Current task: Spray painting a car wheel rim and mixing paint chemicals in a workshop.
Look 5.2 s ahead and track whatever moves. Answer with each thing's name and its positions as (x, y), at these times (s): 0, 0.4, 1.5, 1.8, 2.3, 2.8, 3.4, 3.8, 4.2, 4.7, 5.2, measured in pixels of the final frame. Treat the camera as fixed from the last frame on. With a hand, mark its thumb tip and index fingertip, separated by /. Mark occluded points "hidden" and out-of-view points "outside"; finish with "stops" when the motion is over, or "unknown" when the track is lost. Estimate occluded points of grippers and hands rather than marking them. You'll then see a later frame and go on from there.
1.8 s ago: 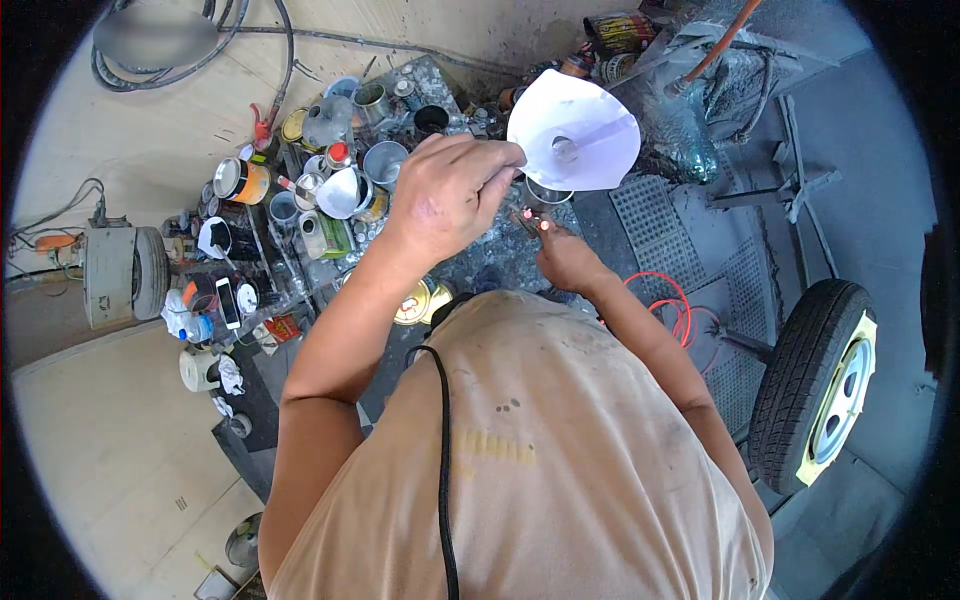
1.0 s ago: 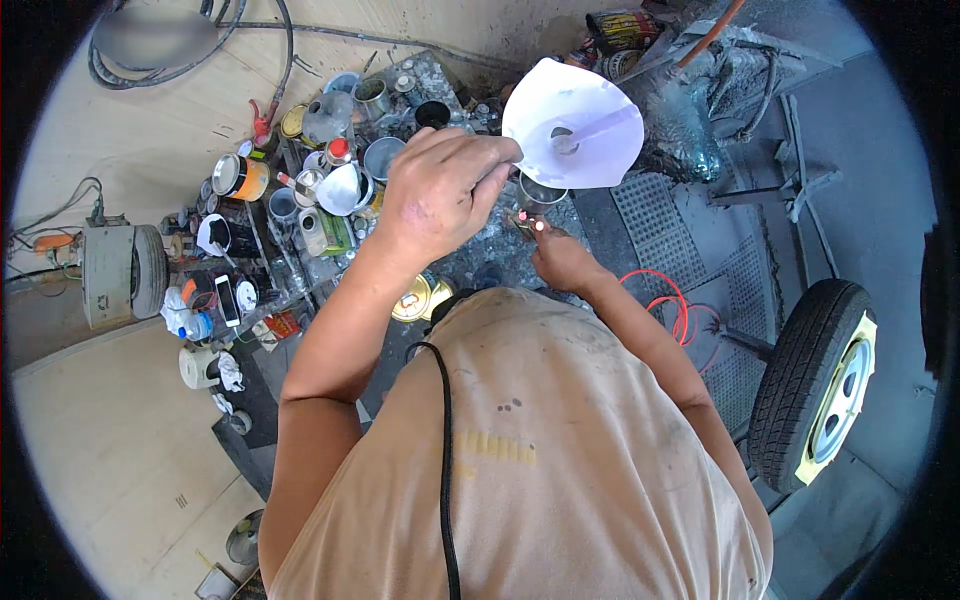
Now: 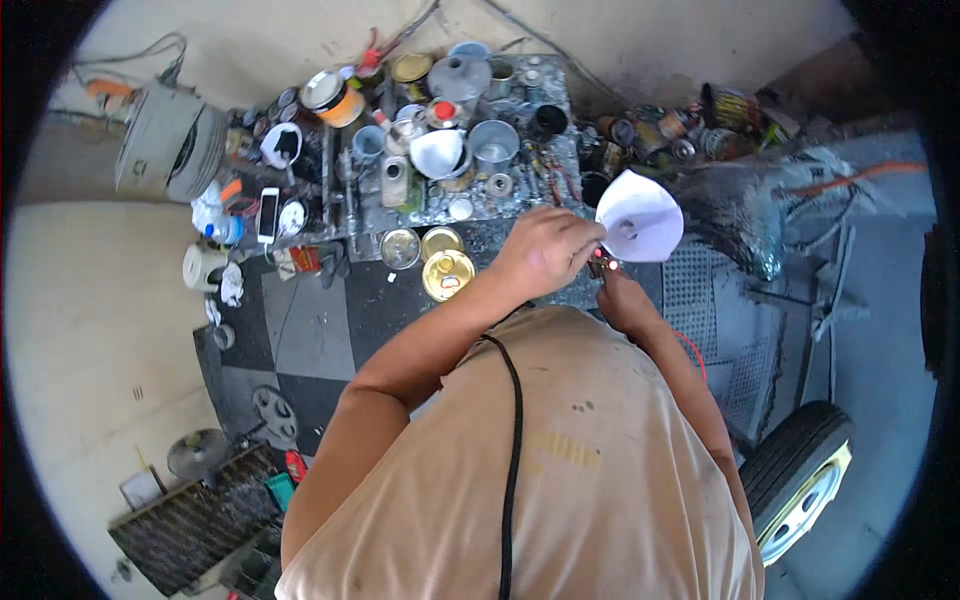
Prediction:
white paper cone paint strainer: (639, 219) (505, 202) (352, 183) (368, 187) stops
metal spray gun with cup and red knobs: (605, 259) (530, 246) (507, 222) (634, 283) (684, 362) (682, 368) (643, 326) (645, 332) (637, 320) (650, 307) (656, 316)
paint stirring stick: (387, 126) (387, 126) (387, 126) (387, 126) (387, 126) (387, 126) (387, 126) (388, 124) (380, 115) (563, 183) (763, 318)
left hand: (589, 242)/(597, 234) (476, 249)/(478, 235) (359, 213)/(354, 209) (392, 230)/(394, 237) (593, 271)/(598, 264) (541, 270)/(538, 266) (382, 132)/(374, 137) (404, 148)/(389, 151) (376, 138)/(359, 141) (507, 188)/(516, 172) (722, 302)/(744, 282)
right hand: (603, 294)/(600, 274) (549, 276)/(529, 254) (516, 261)/(515, 245) (617, 311)/(621, 302) (654, 376)/(665, 369) (662, 391)/(667, 380) (630, 357)/(634, 343) (629, 360)/(635, 346) (622, 350)/(627, 337) (637, 335)/(641, 319) (648, 351)/(654, 332)

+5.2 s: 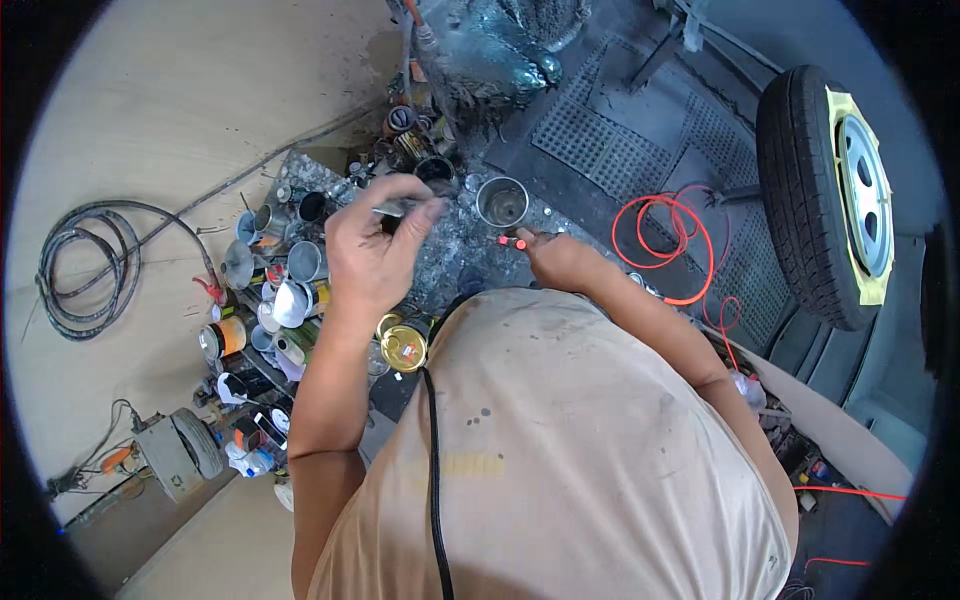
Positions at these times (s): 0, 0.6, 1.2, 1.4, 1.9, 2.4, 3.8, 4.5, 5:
metal spray gun with cup and red knobs: (509, 229) (510, 243) (501, 246) (503, 245) (504, 248) (494, 248) (432, 250) (481, 238) (542, 219)
paint stirring stick: (393, 213) (477, 215) (469, 229) (476, 228) (471, 235) (442, 242) (263, 333) (260, 330) (259, 318)
left hand: (429, 210)/(422, 171) (478, 226)/(486, 214) (476, 233)/(484, 218) (472, 230)/(484, 213) (469, 232)/(482, 214) (450, 236)/(464, 219) (293, 341)/(304, 340) (249, 341)/(253, 335) (237, 335)/(243, 325)
right hand: (536, 259)/(525, 239) (537, 261)/(522, 241) (528, 260)/(516, 244) (528, 262)/(516, 246) (528, 263)/(515, 247) (517, 262)/(504, 248) (456, 271)/(439, 264) (501, 267)/(499, 258) (539, 261)/(540, 252)

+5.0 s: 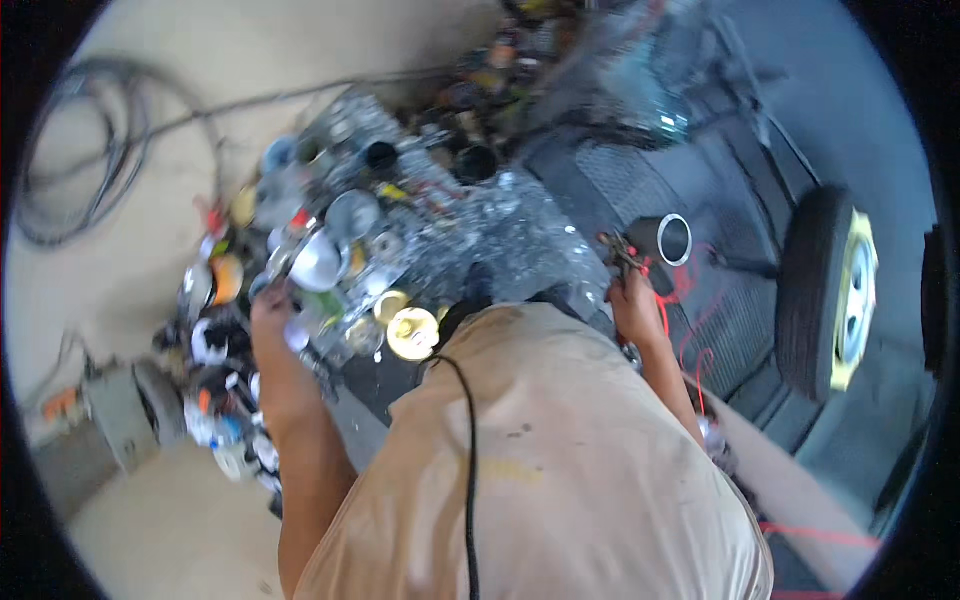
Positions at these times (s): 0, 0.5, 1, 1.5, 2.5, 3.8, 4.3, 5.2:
metal spray gun with cup and red knobs: (630, 252) (757, 256) (775, 303) (814, 382) (875, 374) (880, 354) (873, 361) (880, 322)
car wheel with silver rim and masked tire: (828, 292) (828, 292) (828, 292) (828, 292) (831, 295) (816, 284) (818, 277) (828, 255)
left hand: (240, 278)/(251, 268) (482, 275)/(492, 271) (622, 246)/(612, 243) (765, 266)/(762, 267) (793, 179)/(790, 184) (748, 178)/(746, 171) (750, 202)/(748, 198) (770, 159)/(768, 160)
right hand: (618, 289)/(617, 281) (732, 286)/(733, 281) (766, 325)/(764, 315) (809, 393)/(802, 387) (869, 368)/(865, 366) (876, 349)/(872, 346) (867, 356)/(863, 355) (874, 316)/(870, 317)

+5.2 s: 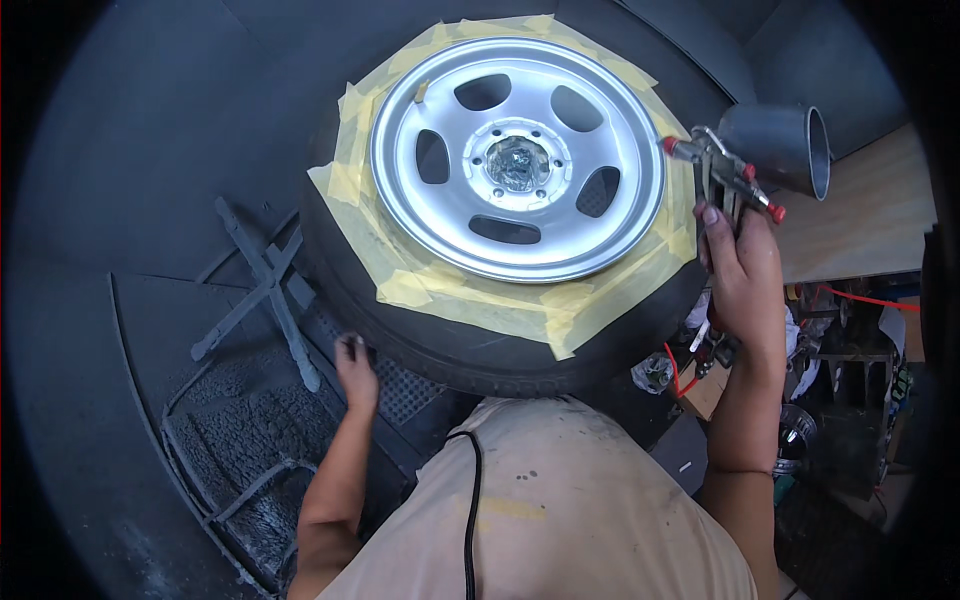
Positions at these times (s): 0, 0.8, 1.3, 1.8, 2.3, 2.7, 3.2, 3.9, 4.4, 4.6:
metal spray gun with cup and red knobs: (730, 168) (615, 165) (588, 121) (519, 76) (467, 33) (406, 83) (371, 75) (325, 0) (290, 8) (292, 3)
car wheel with silver rim and masked tire: (513, 180) (412, 124) (344, 110) (316, 98) (283, 90) (266, 93) (256, 90) (215, 76) (206, 72) (201, 72)
left hand: (369, 341)/(369, 331) (394, 363)/(392, 355) (344, 316)/(343, 307) (362, 309)/(364, 302) (341, 299)/(347, 290) (281, 240)/(285, 229) (304, 254)/(307, 245) (239, 202)/(242, 193) (230, 189)/(233, 180) (230, 193)/(231, 185)
right hand: (712, 216)/(704, 214) (604, 220)/(602, 231) (578, 162)/(579, 176) (507, 118)/(515, 130) (450, 82)/(456, 82) (396, 110)/(405, 116) (356, 107)/(366, 114) (318, 30)/(326, 35) (279, 38)/(289, 43) (280, 35)/(291, 37)

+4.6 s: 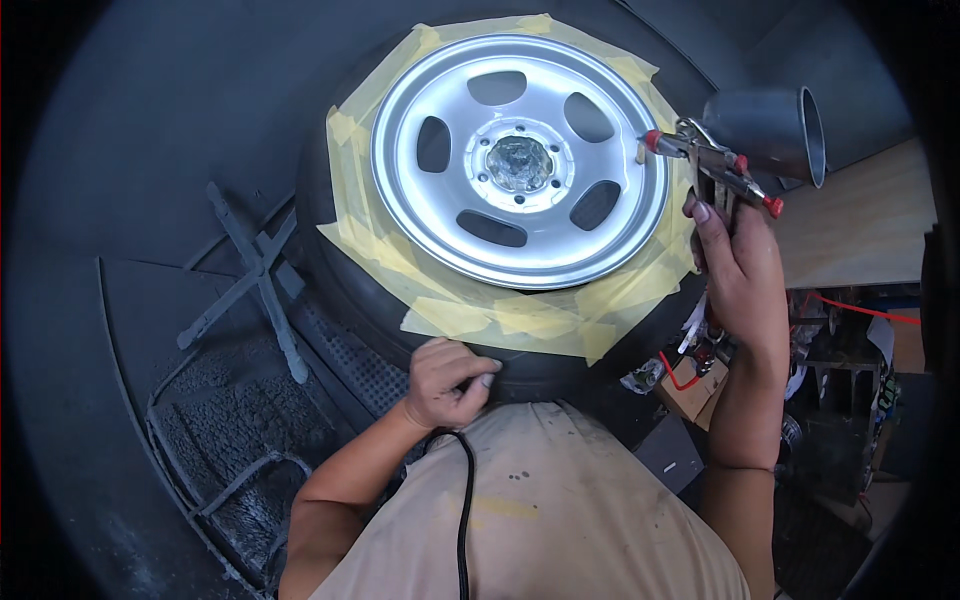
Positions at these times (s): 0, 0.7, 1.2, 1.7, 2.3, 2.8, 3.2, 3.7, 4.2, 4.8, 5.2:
metal spray gun with cup and red knobs: (720, 159) (712, 95) (604, 161) (534, 69) outside outside outside outside outside outside (163, 13)
car wheel with silver rim and masked tire: (514, 181) (443, 142) (391, 120) (332, 109) (279, 76) (234, 56) (206, 44) (182, 37) (160, 33) (163, 52) (162, 62)
left hand: (485, 377)/(493, 369) (362, 318)/(371, 308) (358, 316)/(365, 308) (249, 256)/(251, 245) (237, 262)/(241, 251) (169, 200)/(171, 188) (164, 197)/(164, 183) (121, 144)/(124, 133) (115, 143)/(115, 131) (116, 152)/(119, 136) (125, 148)/(127, 134)
right hand: (704, 216)/(701, 217) (693, 145)/(704, 166) (581, 236)/(596, 247) (527, 119)/(538, 125) (382, 33)/(407, 40) (246, 6)/(270, 9) (207, 20)/(228, 22) (152, 25)/(162, 28) (144, 13)/(151, 14) (138, 22)/(144, 23) (156, 31)/(163, 31)

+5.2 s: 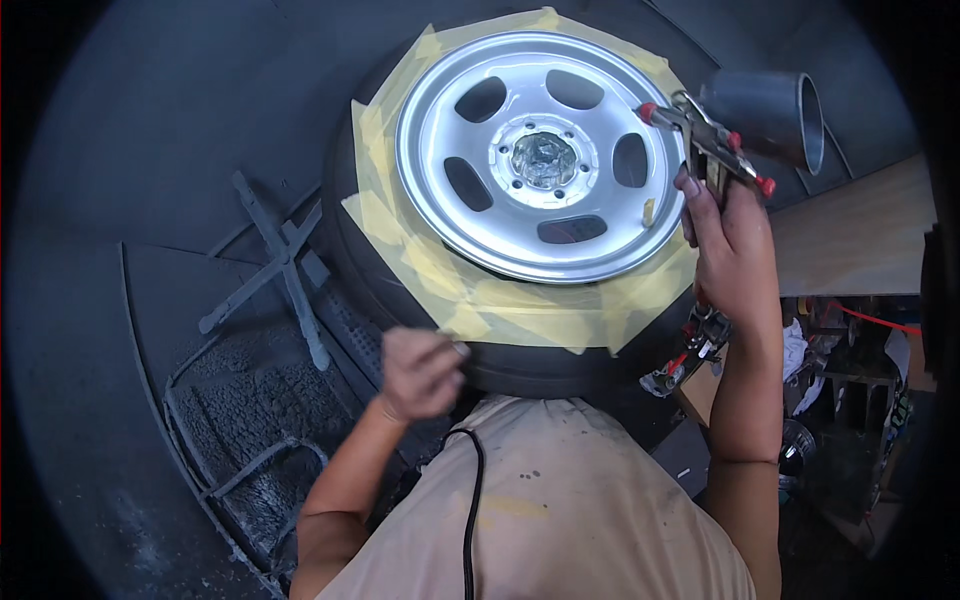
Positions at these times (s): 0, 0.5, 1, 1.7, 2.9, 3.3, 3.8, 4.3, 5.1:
metal spray gun with cup and red knobs: (713, 136) (504, 79) outside (305, 15) (249, 21) (261, 13) (292, 12) outside (288, 125)
car wheel with silver rim and masked tire: (535, 178) (442, 122) (370, 78) (306, 67) (262, 56) (263, 66) (269, 66) (294, 72) (265, 99)
left hand: (460, 375)/(465, 347) (402, 306)/(406, 283) (286, 205)/(286, 190) (247, 168)/(248, 158) (222, 113)/(223, 105) (231, 128)/(232, 119) (232, 134)/(233, 126) (213, 112)/(218, 102) (238, 183)/(239, 174)
right hand: (695, 186)/(691, 187) (490, 131)/(498, 138) (375, 29)/(391, 39) (294, 40)/(304, 46) (245, 36)/(252, 37) (259, 27)/(266, 27) (288, 28)/(292, 30) (312, 14)/(317, 14) (279, 144)/(284, 147)

